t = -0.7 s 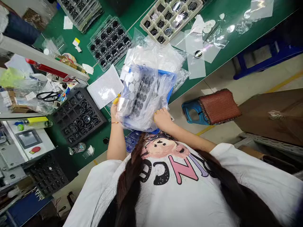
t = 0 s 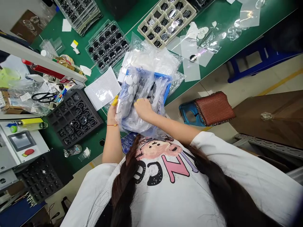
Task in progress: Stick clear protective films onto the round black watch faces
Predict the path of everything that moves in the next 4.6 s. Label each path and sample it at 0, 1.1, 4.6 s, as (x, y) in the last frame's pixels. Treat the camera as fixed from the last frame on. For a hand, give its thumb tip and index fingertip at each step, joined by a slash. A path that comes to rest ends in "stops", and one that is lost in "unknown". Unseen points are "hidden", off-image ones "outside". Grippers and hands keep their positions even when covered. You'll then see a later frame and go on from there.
left hand: (116, 98)/(118, 96) (122, 92)/(123, 93) unknown
right hand: (135, 110)/(135, 107) (148, 113)/(146, 111) unknown

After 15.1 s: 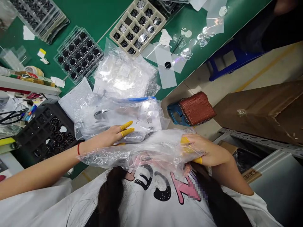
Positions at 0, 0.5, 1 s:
clear bag of white film sheets: (147, 150) (147, 152) (151, 156)
left hand: (126, 143)/(136, 131) (135, 156)/(140, 138) (128, 148)/(129, 137)

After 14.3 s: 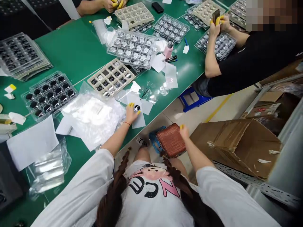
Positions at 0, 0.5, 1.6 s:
round black watch face: (137, 108) (138, 111) (132, 105)
left hand: (139, 110)/(136, 105) (140, 112)/(137, 108) (135, 104)/(128, 103)

